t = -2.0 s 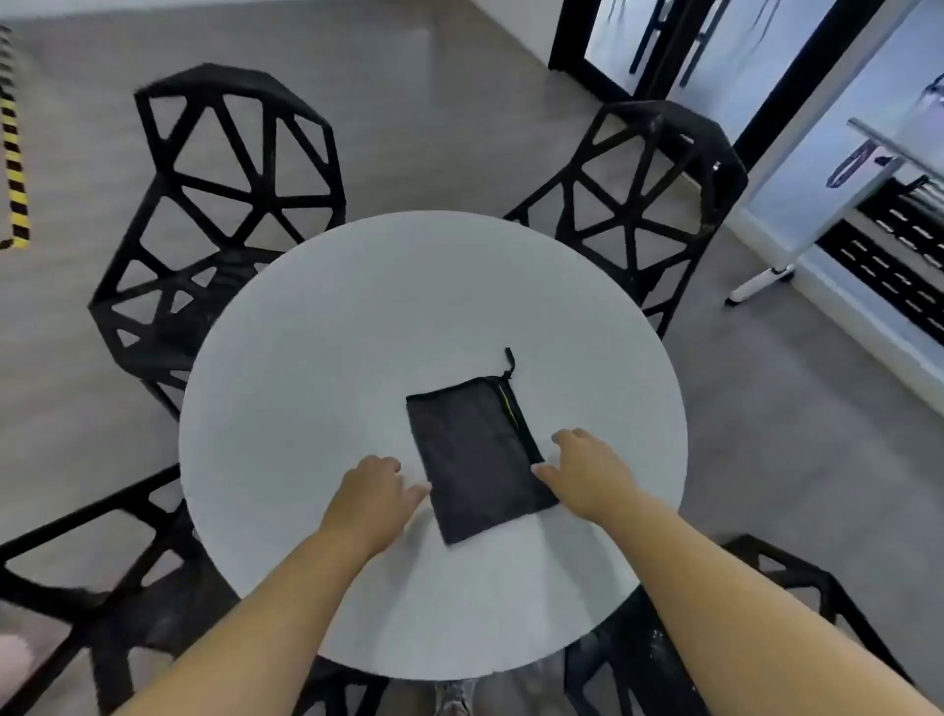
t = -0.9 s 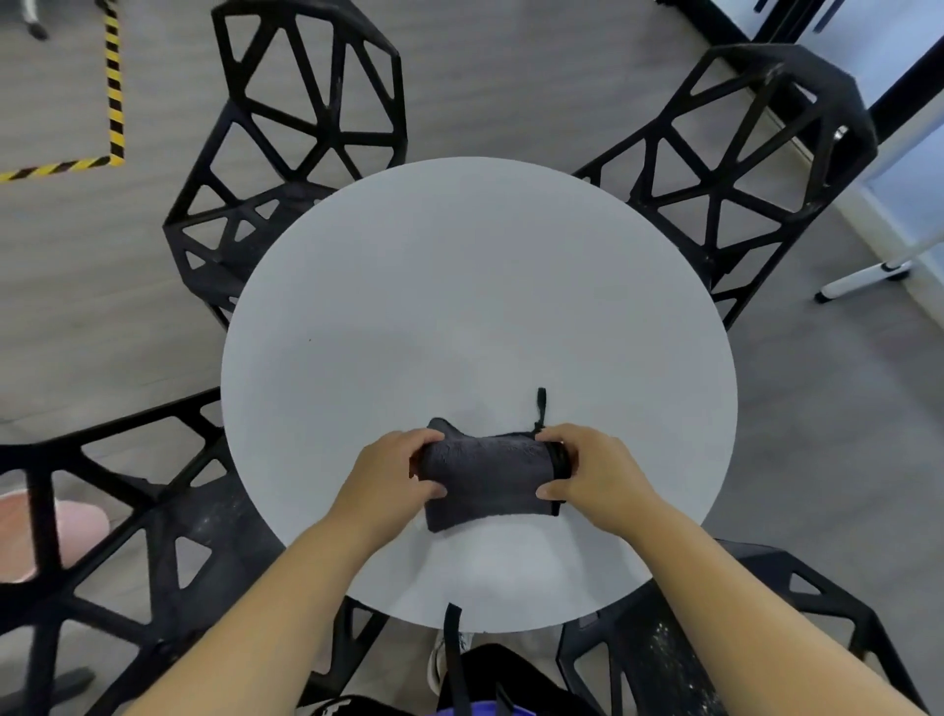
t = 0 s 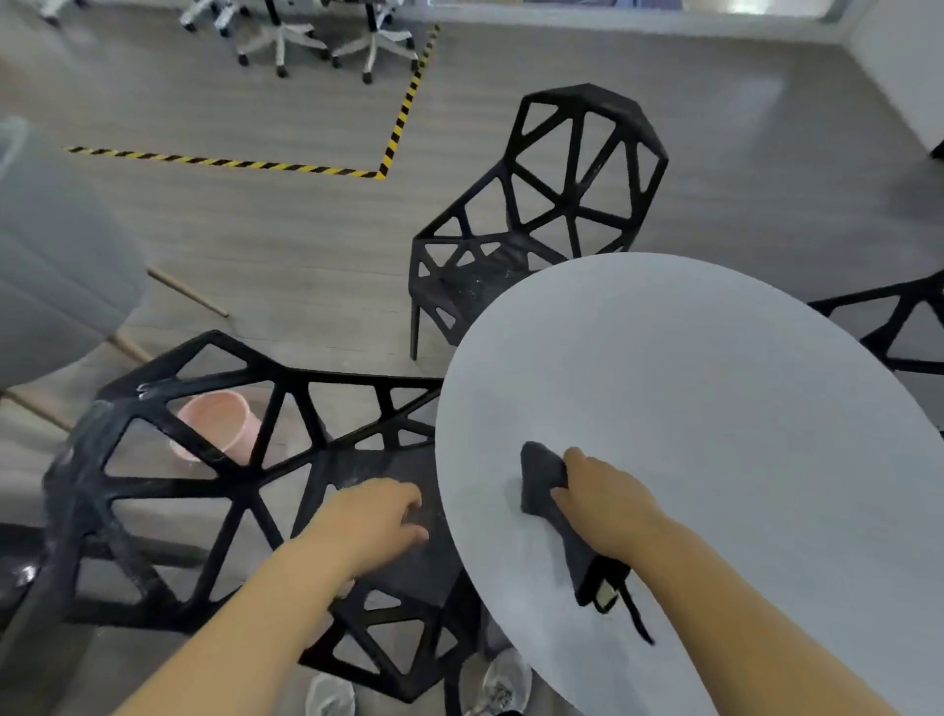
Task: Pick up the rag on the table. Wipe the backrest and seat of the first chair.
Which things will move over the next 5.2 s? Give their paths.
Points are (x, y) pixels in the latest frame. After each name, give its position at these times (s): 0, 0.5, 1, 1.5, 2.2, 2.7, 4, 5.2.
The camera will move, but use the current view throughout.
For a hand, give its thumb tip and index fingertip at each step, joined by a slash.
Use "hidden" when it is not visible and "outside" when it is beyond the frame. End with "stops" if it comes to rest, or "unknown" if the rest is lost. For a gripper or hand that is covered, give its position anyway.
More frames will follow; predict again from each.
dark gray rag: (568, 520) (315, 476) (228, 536) (310, 572) (282, 536) (203, 507) (199, 446) (43, 409)
black lattice chair: (302, 509) (302, 509) (302, 509) (302, 509) (282, 491) (259, 477) (262, 438) (245, 427)
left hand: (433, 522)/(426, 495) (159, 564)/(166, 546) (95, 636)/(101, 628) (227, 644)/(200, 659) (213, 613)/(190, 607) (134, 563)/(115, 560) (132, 487)/(115, 492) (87, 458)/(87, 462)
right hand: (556, 479)/(570, 483) (294, 464)/(331, 442) (210, 517)/(245, 486) (293, 563)/(319, 533) (274, 536)/(294, 514) (216, 499)/(225, 487) (188, 428)/(199, 429) (22, 407)/outside

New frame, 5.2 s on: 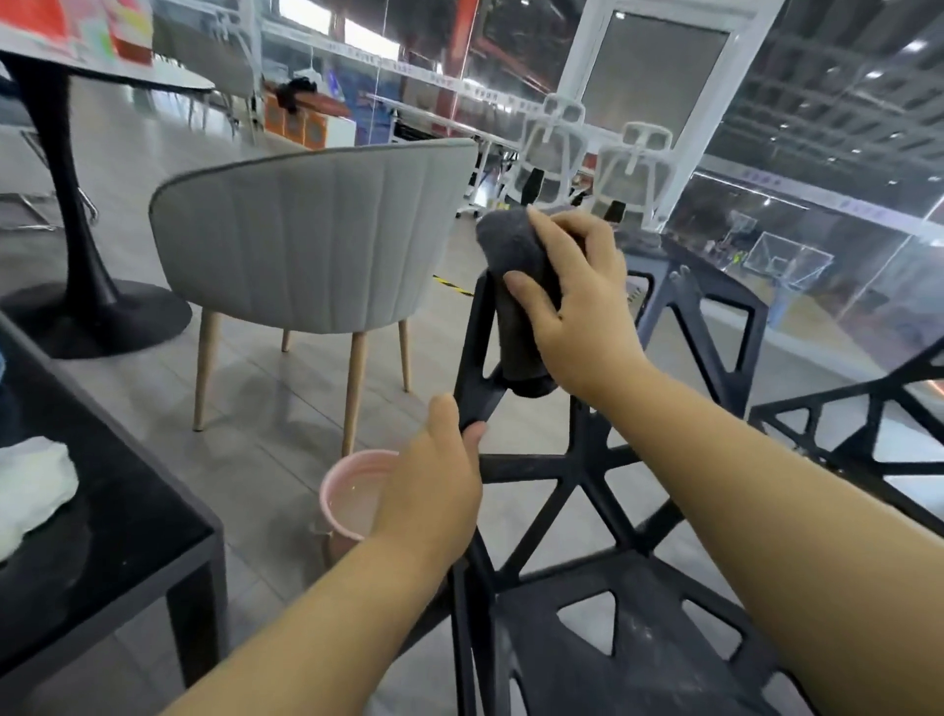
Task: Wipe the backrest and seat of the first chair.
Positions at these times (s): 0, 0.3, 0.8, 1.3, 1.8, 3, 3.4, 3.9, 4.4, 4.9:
dark gray rag: (518, 295) (560, 280) (586, 276) (576, 281) (598, 253) (665, 286) (684, 287) (738, 320) (729, 374) (708, 415)
black lattice chair: (597, 524) (596, 530) (594, 528) (596, 528) (590, 501) (582, 486) (574, 485) (577, 497) (584, 508) (576, 512)
left hand: (482, 415)/(462, 423) (480, 414)/(461, 419) (484, 424)/(457, 417) (481, 415)/(446, 400) (528, 249)/(518, 229) (583, 256)/(578, 196) (573, 283)/(565, 216) (577, 284)/(571, 216) (587, 294)/(595, 228) (566, 450)/(542, 447)
right hand: (512, 271)/(532, 208) (572, 229)/(578, 189) (604, 219)/(638, 212) (578, 256)/(578, 206) (593, 255)/(611, 218) (670, 274)/(680, 238) (677, 282)/(698, 255) (698, 331)/(735, 302) (710, 399)/(735, 371) (708, 423)/(711, 400)

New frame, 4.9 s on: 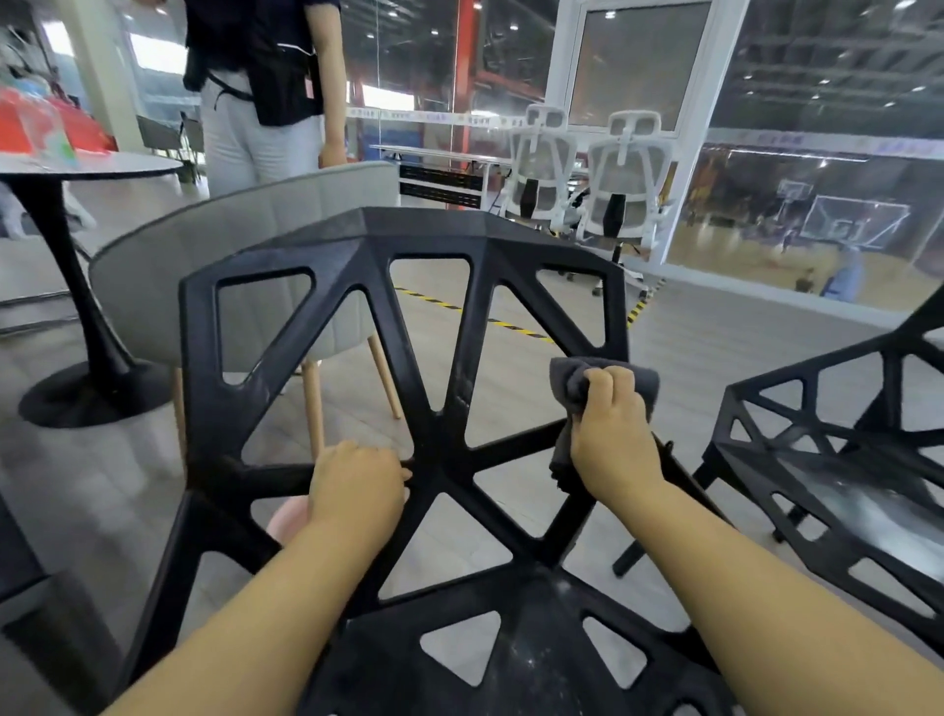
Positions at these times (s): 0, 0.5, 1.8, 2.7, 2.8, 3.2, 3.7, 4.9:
dark gray rag: (584, 399) (602, 359) (452, 388) (450, 432) (452, 441) (471, 445) (449, 499) (235, 469)
black lattice chair: (450, 524) (451, 524) (438, 537) (435, 549) (434, 552) (435, 553) (437, 547) (397, 582)
left hand: (407, 456)/(390, 457) (410, 449)/(388, 455) (371, 464)/(369, 463) (362, 481)/(360, 478) (361, 480)/(360, 478) (371, 462)/(374, 456) (358, 480)/(386, 444) (170, 537)/(186, 551)
right hand: (585, 407)/(586, 381) (596, 383)/(602, 344) (464, 394)/(453, 359) (472, 453)/(447, 413) (472, 469)/(452, 422) (481, 453)/(476, 402) (453, 506)/(446, 443) (263, 491)/(210, 454)

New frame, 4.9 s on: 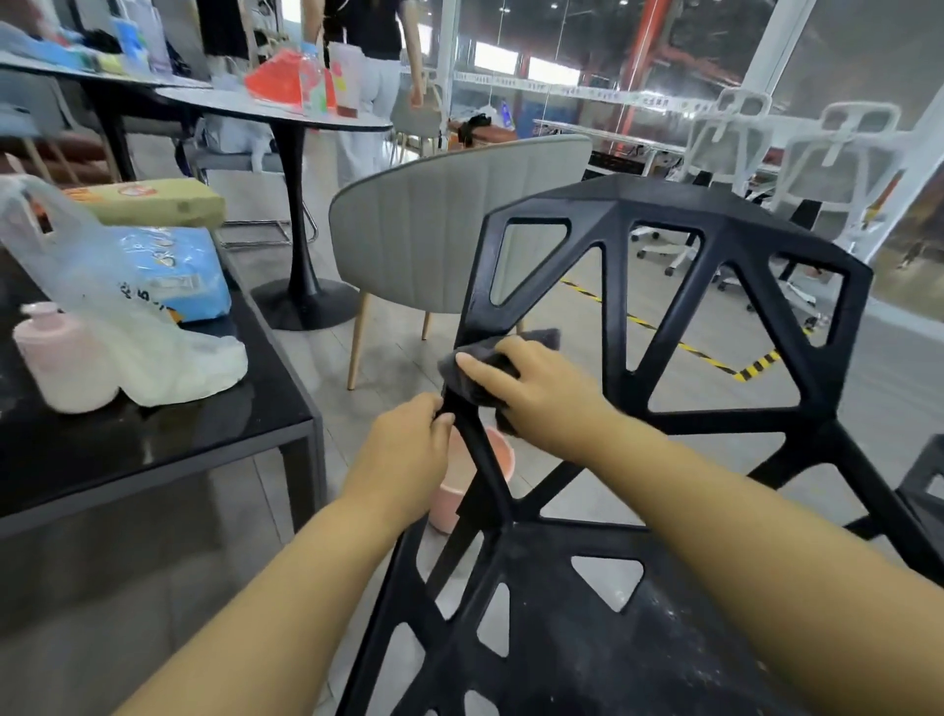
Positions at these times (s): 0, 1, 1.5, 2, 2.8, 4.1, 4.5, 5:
dark gray rag: (484, 369) (598, 407) (637, 425) (562, 434) (528, 406) (474, 375) (480, 411) (447, 537)
black lattice chair: (612, 487) (619, 493) (618, 497) (616, 494) (605, 485) (599, 473) (596, 475) (615, 498)
left hand: (448, 402)/(454, 416) (445, 398)/(442, 402) (445, 399)/(441, 396) (446, 399)/(442, 398) (449, 381)/(451, 401) (445, 409)/(438, 445) (444, 403)/(437, 441) (414, 439)/(433, 462)
right hand: (501, 391)/(468, 352) (626, 390)/(641, 355) (663, 421)/(693, 386) (583, 397)/(613, 390) (525, 397)/(556, 355) (474, 362)/(480, 333) (479, 381)/(483, 353) (438, 541)/(435, 472)

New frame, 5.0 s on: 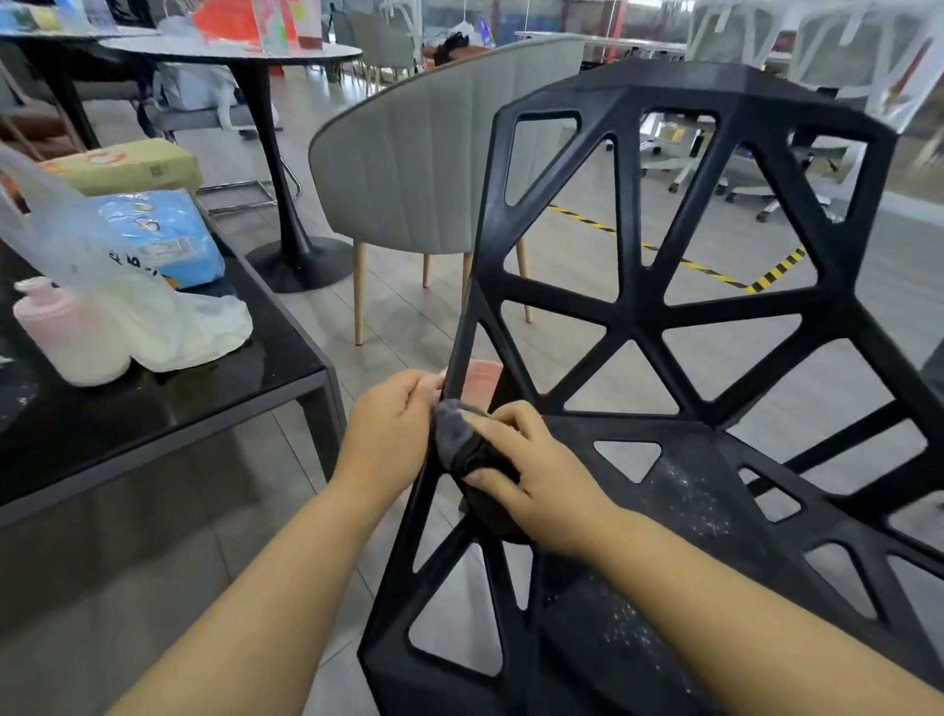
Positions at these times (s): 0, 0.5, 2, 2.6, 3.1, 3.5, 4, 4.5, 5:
dark gray rag: (472, 461) (497, 329) (520, 470) (520, 503) (508, 564) (520, 566) (524, 539) (472, 429) (474, 498)
black lattice chair: (634, 406) (635, 397) (632, 416) (627, 437) (627, 433) (623, 432) (619, 427) (620, 435) (617, 443)
left hand: (428, 371)/(450, 392) (445, 357)/(450, 398) (444, 357)/(451, 390) (422, 459)/(415, 514) (434, 437)/(445, 486) (433, 430)/(447, 470) (434, 431)/(443, 478) (417, 485)/(441, 470) (418, 481)/(444, 464)
right hand: (464, 465)/(453, 402) (496, 311)/(496, 274) (521, 436)/(527, 431) (505, 466)/(531, 445) (503, 518)/(501, 489) (499, 527)/(481, 495) (513, 492)/(499, 469) (466, 396)/(477, 354) (467, 453)/(465, 419)

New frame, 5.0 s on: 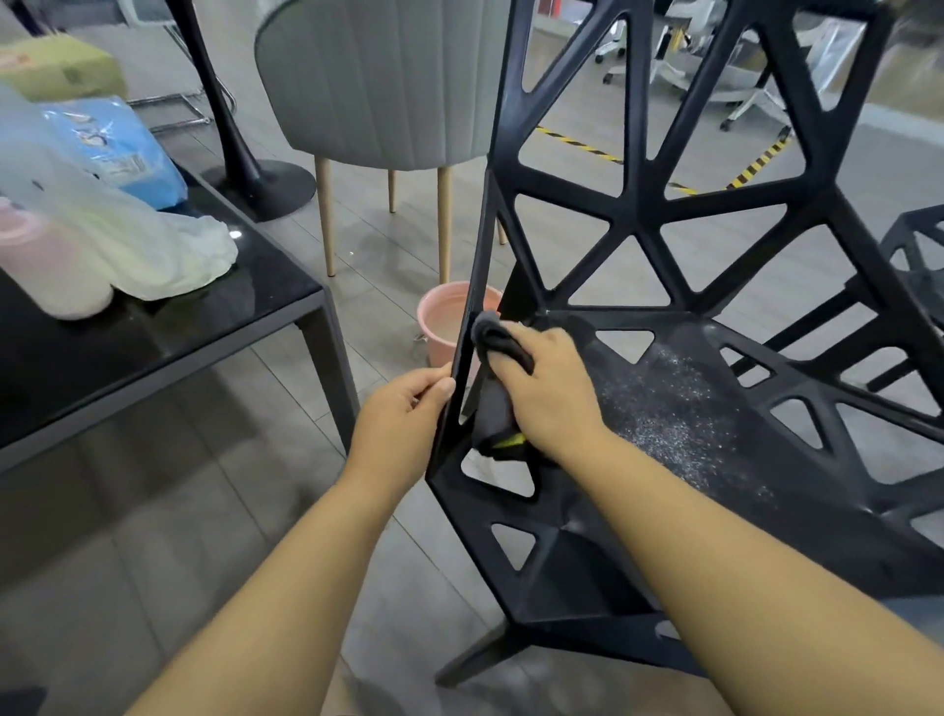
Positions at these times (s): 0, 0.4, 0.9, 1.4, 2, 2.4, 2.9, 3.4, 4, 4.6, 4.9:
dark gray rag: (496, 387) (478, 480) (534, 405) (513, 431) (521, 514) (492, 466) (557, 466) (557, 527) (559, 355) (520, 347) (550, 359)
black lattice chair: (628, 322) (628, 327) (635, 327) (623, 324) (635, 333) (635, 336) (640, 338) (599, 367) (613, 310) (596, 303) (600, 308)
left hand: (447, 373)/(470, 356) (434, 381)/(468, 375) (456, 380)/(467, 380) (453, 375)/(469, 386) (474, 364)/(483, 364) (471, 370)/(476, 392) (487, 399)/(479, 389) (450, 470)/(419, 471) (504, 387)/(490, 379) (493, 373)/(484, 381) (487, 371)/(483, 380)
right hand: (487, 347)/(481, 318) (485, 486)/(443, 452) (531, 378)/(530, 356) (504, 405)/(491, 378) (533, 534)/(501, 509) (488, 469)/(472, 434) (559, 426)/(545, 401) (527, 487)/(534, 477) (558, 320)/(560, 307) (509, 350)/(520, 340) (546, 340)/(548, 315)

